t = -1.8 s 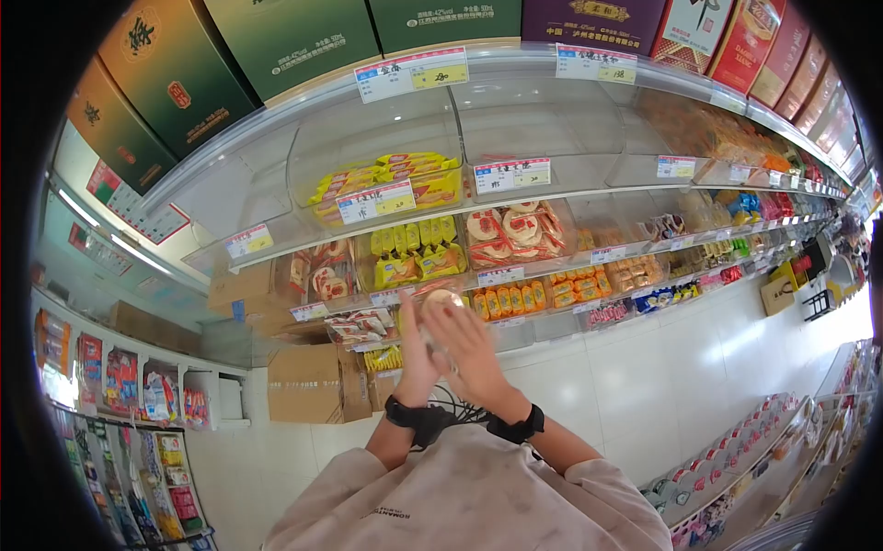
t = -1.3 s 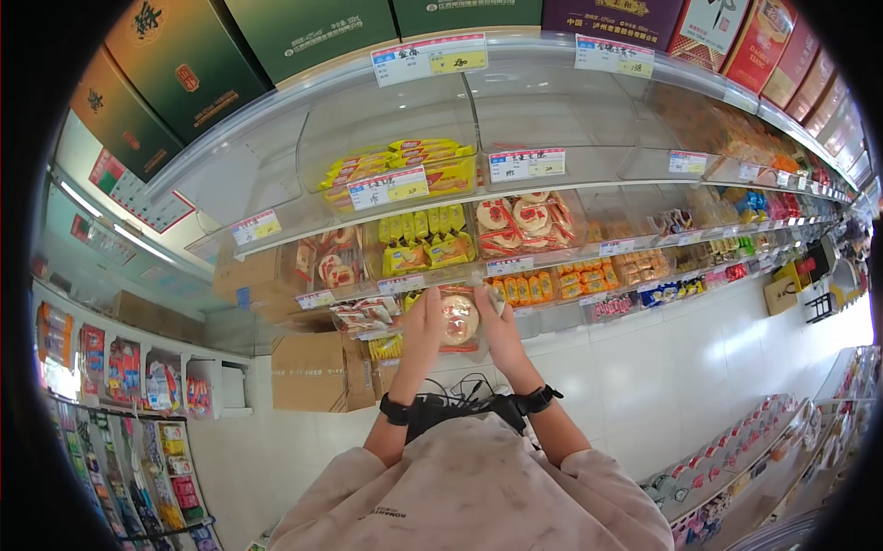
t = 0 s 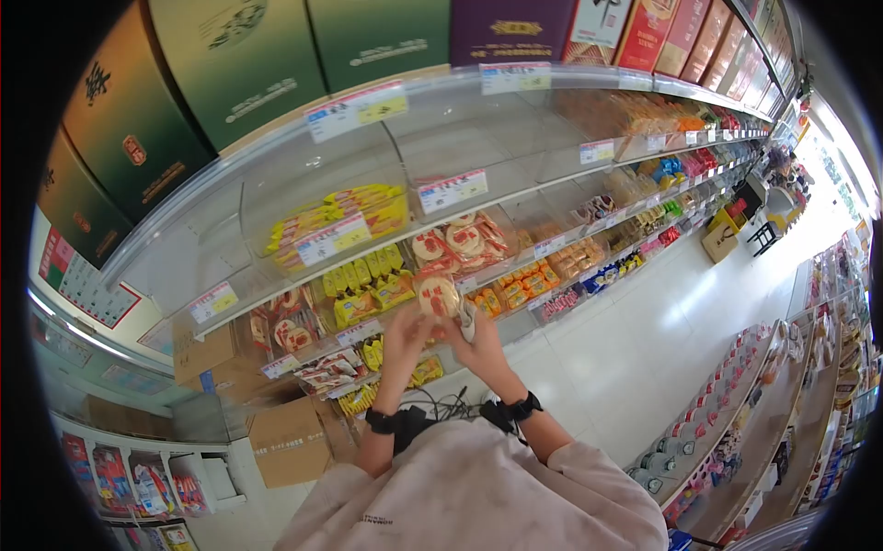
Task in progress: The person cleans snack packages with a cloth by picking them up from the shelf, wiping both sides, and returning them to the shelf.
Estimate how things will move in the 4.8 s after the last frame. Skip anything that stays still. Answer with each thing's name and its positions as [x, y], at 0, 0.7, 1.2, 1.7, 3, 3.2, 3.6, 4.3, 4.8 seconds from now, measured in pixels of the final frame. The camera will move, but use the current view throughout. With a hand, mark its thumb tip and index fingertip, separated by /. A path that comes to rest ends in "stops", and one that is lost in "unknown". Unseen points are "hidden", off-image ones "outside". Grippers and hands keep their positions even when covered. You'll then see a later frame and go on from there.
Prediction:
grey-white cleaning cloth: [468, 321] [500, 213] [487, 216] [307, 316] [319, 308] [320, 315] [384, 325] [414, 352] [400, 341]
round rice cracker packet with red trim: [437, 295] [488, 220] hidden hidden hidden hidden hidden hidden hidden
round rice cracker packet with red trim: hidden hidden hidden hidden [278, 338] [294, 337] [364, 333] [392, 346] [372, 373]
left hand: [432, 320]/[425, 301] [496, 268]/[495, 253] [361, 301]/[363, 292] [271, 328]/[275, 324] [270, 335]/[266, 324] [289, 333]/[286, 326] [367, 333]/[358, 328] [391, 345]/[394, 329] [341, 366]/[347, 380]
right hand: [446, 322]/[451, 308] [496, 231]/[501, 208] [476, 216]/[479, 205] [298, 327]/[303, 316] [315, 295]/[320, 295] [315, 322]/[318, 308] [381, 322]/[378, 309] [415, 353]/[399, 321] [393, 332]/[371, 335]

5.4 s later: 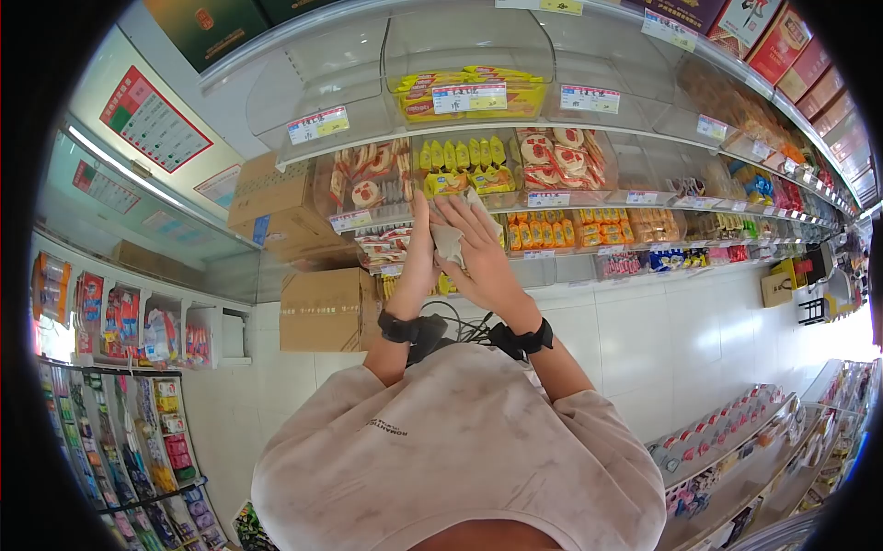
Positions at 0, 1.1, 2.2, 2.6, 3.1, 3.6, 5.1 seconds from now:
grey-white cleaning cloth: [453, 240] [486, 213] [438, 224] [550, 191] [613, 167] hidden [392, 163]
round rice cracker packet with red trim: [436, 227] [454, 242] [418, 223] [534, 179] [590, 150] [582, 120] hidden
left hand: [413, 197]/[449, 199] [446, 234]/[444, 230] [421, 215]/[423, 199] [521, 169]/[531, 159] [586, 166]/[583, 156] [542, 146]/[540, 140] [383, 192]/[380, 178]
right hand: [449, 258]/[438, 222] [481, 222]/[476, 219] [429, 234]/[434, 218] [535, 197]/[525, 198] [601, 166]/[598, 169] [581, 130]/[586, 127] [377, 166]/[386, 161]

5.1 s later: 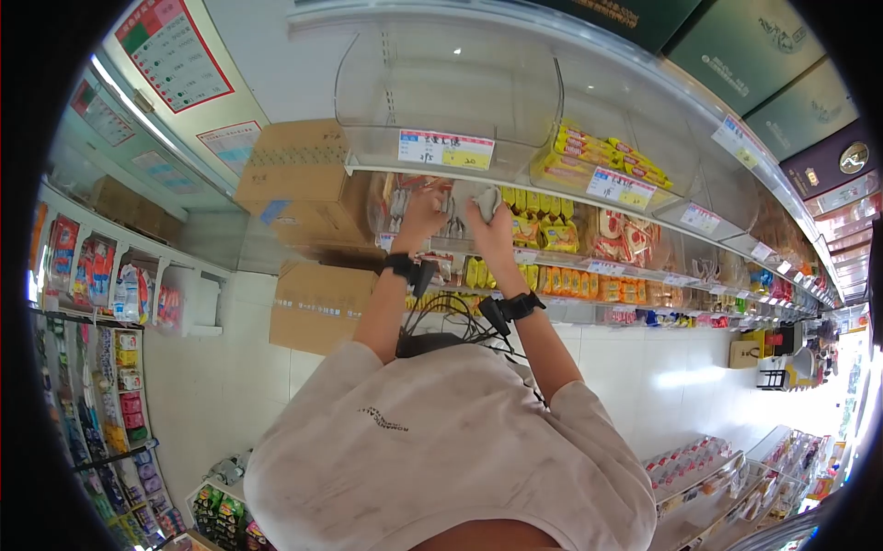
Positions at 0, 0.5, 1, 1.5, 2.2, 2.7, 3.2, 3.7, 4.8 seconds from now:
grey-white cleaning cloth: [486, 202] [445, 203] [497, 228] [601, 273] [627, 293] [605, 294] [594, 311] [639, 284] [535, 289]
round rice cracker packet with red trim: [433, 202] [431, 215] [468, 233] [586, 266] [613, 303] [585, 288] [577, 290] [587, 296] [516, 314]
left hand: [442, 215]/[442, 197] [439, 219]/[434, 203] [467, 234]/[463, 214] [588, 282]/[587, 257] [630, 301]/[615, 283] [592, 282]/[593, 284] [580, 275]/[580, 284] [594, 301]/[584, 278] [531, 314]/[523, 299]
right hand: [470, 202]/[476, 196] [449, 203]/[449, 192] [508, 220]/[497, 216] [607, 271]/[591, 265] [630, 298]/[619, 285] [593, 312]/[610, 277] [598, 312]/[589, 300] [634, 290]/[621, 285] [545, 283]/[530, 277]

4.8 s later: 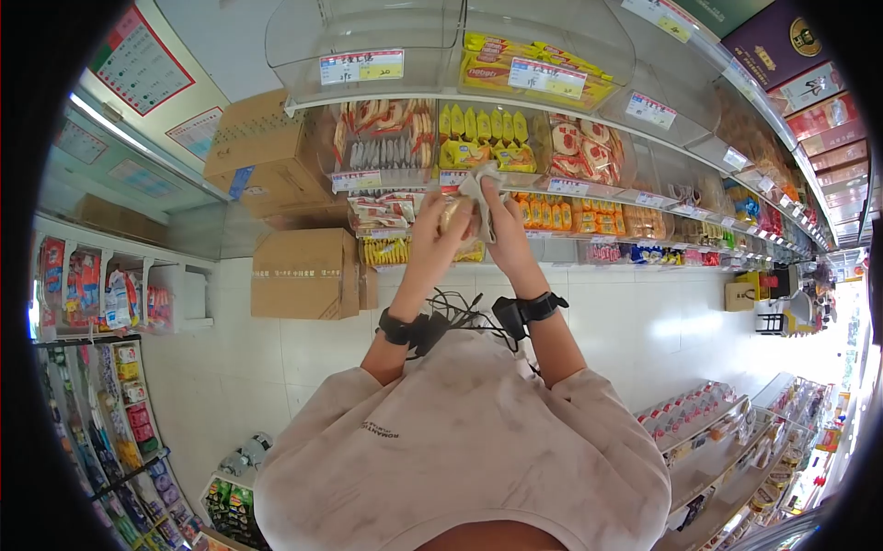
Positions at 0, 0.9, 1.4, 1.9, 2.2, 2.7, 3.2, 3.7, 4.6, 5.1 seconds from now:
grey-white cleaning cloth: [480, 197] [578, 190] [628, 172] [626, 142] [623, 155] [475, 147] [370, 127] [388, 131] [433, 142] [527, 169]
round rice cracker packet with red trim: [457, 218] [555, 180] [617, 145] [599, 129] [596, 130] hidden hidden hidden hidden hidden
round rice cracker packet with red trim: hidden hidden hidden hidden hidden hidden hidden hidden [394, 144] [510, 152]
left hand: [469, 213]/[462, 202] [560, 197]/[547, 175] [610, 163]/[602, 148] [591, 129]/[595, 113] [592, 127]/[585, 113] [435, 128]/[436, 123] [360, 138]/[356, 135] [360, 138]/[362, 137] [401, 139]/[394, 132] [508, 147]/[502, 140]
right hand: [488, 188]/[475, 188] [586, 191]/[579, 203] [631, 175]/[628, 169] [628, 138]/[625, 132] [628, 156]/[623, 151] [481, 143]/[474, 143] [375, 112]/[382, 108] [379, 113]/[391, 103] [424, 133]/[422, 132] [513, 181]/[512, 164]

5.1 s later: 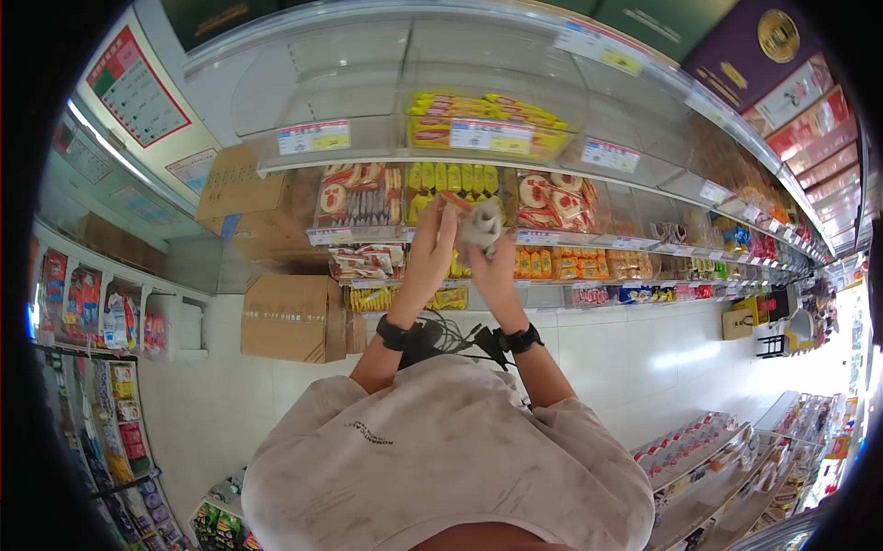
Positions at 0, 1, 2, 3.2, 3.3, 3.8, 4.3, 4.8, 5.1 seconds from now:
grey-white cleaning cloth: [481, 227] [525, 290] [550, 262] [432, 278] [436, 276] [540, 241] [601, 237] [610, 230] [646, 230]
round rice cracker packet with red trim: [457, 215] [497, 279] [474, 270] [388, 258] [398, 252] [496, 245] [561, 218] [595, 214] [588, 205]
left hand: [452, 211]/[451, 201] [495, 250]/[517, 257] [471, 264]/[471, 257] [380, 266]/[367, 247] [396, 267]/[389, 243] [478, 236]/[482, 224] [549, 206]/[555, 203] [593, 223]/[595, 207] [588, 213]/[588, 193]
right hand: [467, 240]/[466, 223] [518, 307]/[521, 275] [527, 266]/[528, 257] [423, 293]/[423, 276] [431, 293]/[430, 261] [541, 245]/[532, 233] [599, 254]/[614, 215] [602, 235]/[598, 224] [639, 228]/[646, 220]

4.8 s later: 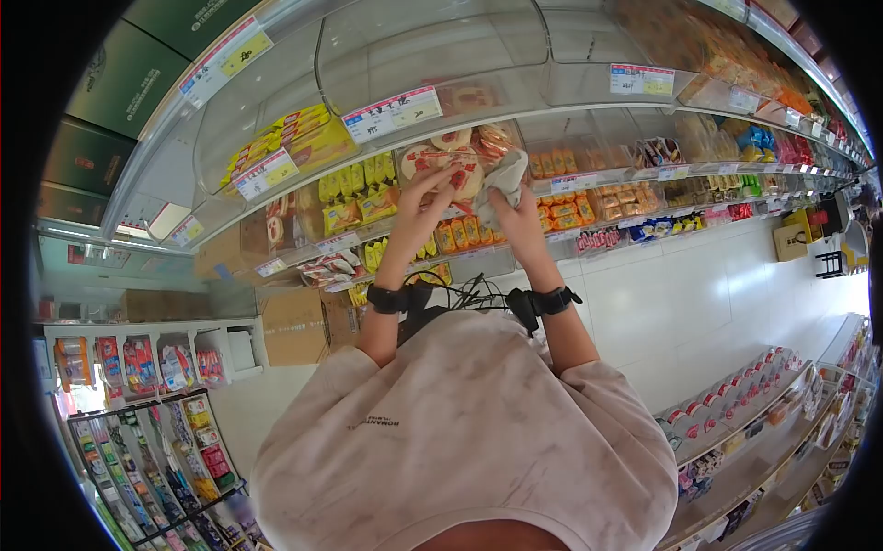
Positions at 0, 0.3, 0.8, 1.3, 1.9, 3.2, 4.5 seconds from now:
grey-white cleaning cloth: [504, 183] [549, 170] [491, 160] [486, 150] [300, 249] [326, 245] [292, 254]
round rice cracker packet with red trim: [457, 176] [463, 163] [465, 153] hidden hidden hidden hidden
left hand: [455, 189]/[457, 166] [466, 173]/[458, 149] [482, 169]/[482, 144] [385, 194]/[396, 185] [291, 227]/[293, 221] [302, 222]/[301, 214] [267, 286]/[250, 272]
right hand: [487, 195]/[488, 181] [533, 172]/[545, 155] [484, 179]/[496, 148] [481, 168]/[493, 140] [295, 260]/[297, 238] [320, 257]/[328, 242] [286, 266]/[290, 256]

